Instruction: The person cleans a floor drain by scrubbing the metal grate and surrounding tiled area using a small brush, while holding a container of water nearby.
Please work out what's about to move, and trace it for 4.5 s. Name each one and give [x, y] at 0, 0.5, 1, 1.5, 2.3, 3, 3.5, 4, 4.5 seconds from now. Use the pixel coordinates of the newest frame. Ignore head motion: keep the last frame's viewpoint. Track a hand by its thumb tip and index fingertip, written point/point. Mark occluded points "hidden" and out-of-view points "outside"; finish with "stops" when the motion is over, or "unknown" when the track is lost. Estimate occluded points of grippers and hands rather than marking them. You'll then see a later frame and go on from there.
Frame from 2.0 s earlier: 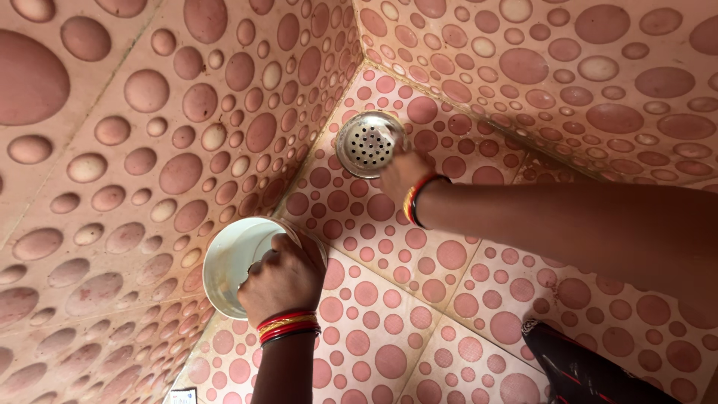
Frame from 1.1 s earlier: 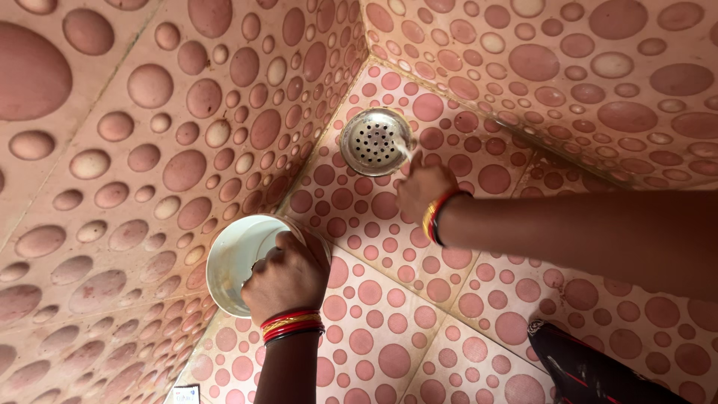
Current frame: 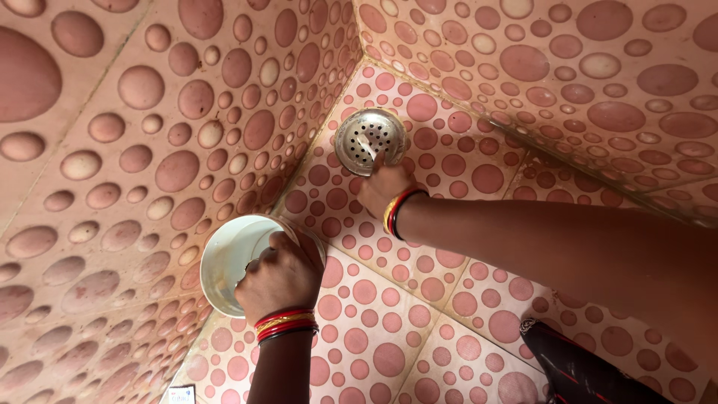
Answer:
white and red toothbrush: [370, 150] [362, 153] [362, 164] [366, 171] [363, 169] [360, 153] [348, 152] [369, 171] [406, 153]
right hand: [386, 197]/[386, 198] [377, 194]/[376, 194] [382, 203]/[378, 204] [384, 200]/[374, 193] [383, 212]/[381, 213] [383, 199]/[376, 199] [373, 179]/[368, 178] [402, 199]/[394, 192] [449, 199]/[428, 194]

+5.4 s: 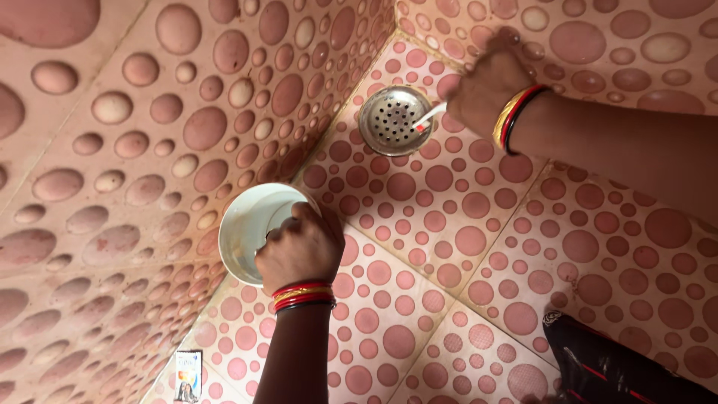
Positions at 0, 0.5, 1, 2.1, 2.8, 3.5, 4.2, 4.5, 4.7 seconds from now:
white and red toothbrush: [432, 114] [434, 104] [424, 99] [411, 114] [410, 125] [406, 125] [413, 119] stops
right hand: [479, 107]/[472, 96] [472, 81]/[457, 83] [434, 78]/[436, 70] [422, 86]/[425, 82] [410, 100]/[413, 92] [412, 99]/[415, 91] [415, 105]/[414, 89] [423, 96]/[423, 84] [415, 108]/[420, 101]

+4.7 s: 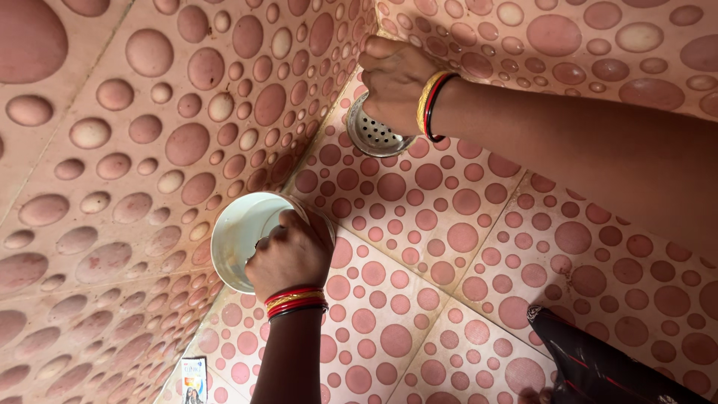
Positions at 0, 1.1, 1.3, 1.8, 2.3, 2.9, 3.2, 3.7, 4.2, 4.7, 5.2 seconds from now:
white and red toothbrush: [399, 117] [397, 117] [397, 117] [406, 112] [395, 121] [403, 118] [384, 123] [403, 118] [409, 110] [396, 120] [393, 123]
right hand: [402, 110]/[407, 103] [400, 113]/[403, 106] [425, 111]/[410, 92] [421, 101]/[415, 92] [416, 106]/[407, 100] [425, 99]/[407, 94] [410, 108]/[390, 104] [416, 104]/[409, 95] [429, 105]/[417, 91] [415, 115]/[408, 99] [411, 111]/[404, 103]

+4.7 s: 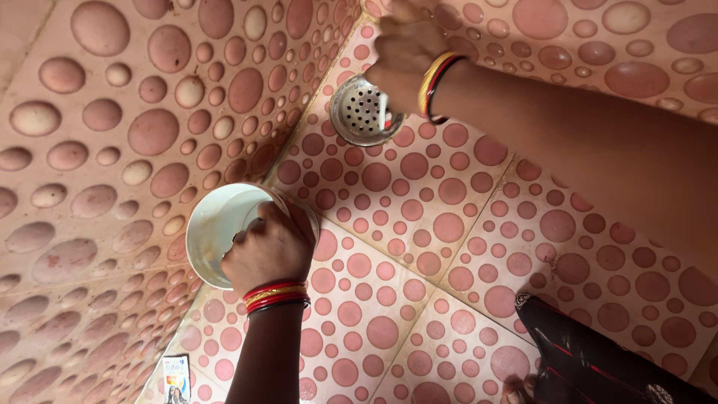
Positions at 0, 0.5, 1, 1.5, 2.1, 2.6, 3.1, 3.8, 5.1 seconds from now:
white and red toothbrush: [383, 109] [378, 112] [385, 106] [396, 94] [376, 111] [394, 99] [396, 98] [392, 109] [399, 98]
right hand: [401, 104]/[394, 87] [397, 100]/[391, 91] [394, 94]/[391, 82] [405, 91]/[401, 73] [395, 95]/[384, 89] [423, 88]/[399, 78] [418, 87]/[394, 77] [418, 88]/[401, 85] [422, 73]/[402, 72]

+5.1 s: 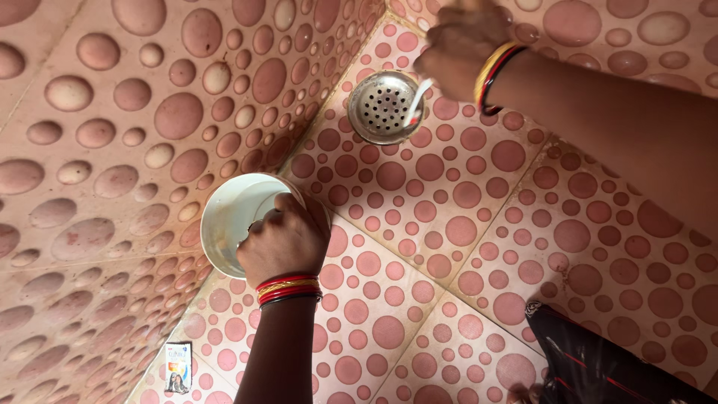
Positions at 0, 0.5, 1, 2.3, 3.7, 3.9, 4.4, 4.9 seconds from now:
white and red toothbrush: [417, 99] [414, 100] [401, 107] [399, 112] [398, 125] [402, 128] [387, 131] [391, 135]
right hand: [442, 74]/[422, 72] [441, 93]/[417, 82] [419, 91]/[413, 80] [412, 92]/[416, 82] [435, 138]/[419, 125] [444, 139]/[430, 133] [421, 150]/[416, 149] [415, 166]/[416, 167]

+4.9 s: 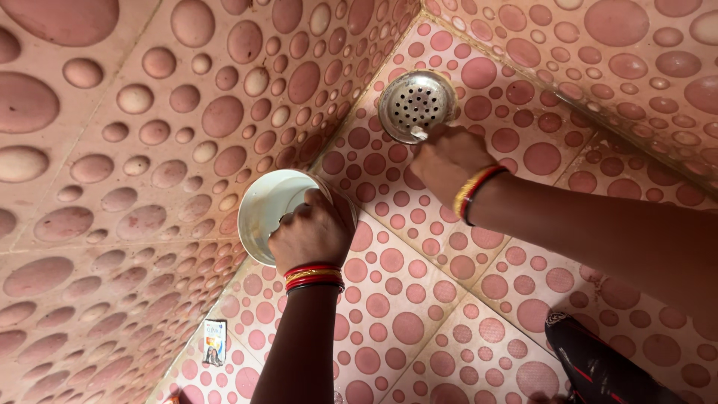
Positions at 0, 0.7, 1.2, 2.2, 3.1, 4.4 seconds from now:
white and red toothbrush: [421, 134] [414, 126] [415, 128] [423, 134] [427, 134] [441, 129]
right hand: [444, 165]/[445, 166] [439, 157]/[438, 151] [442, 161]/[440, 159] [447, 163]/[446, 157] [452, 164]/[450, 156] [478, 154]/[469, 140]

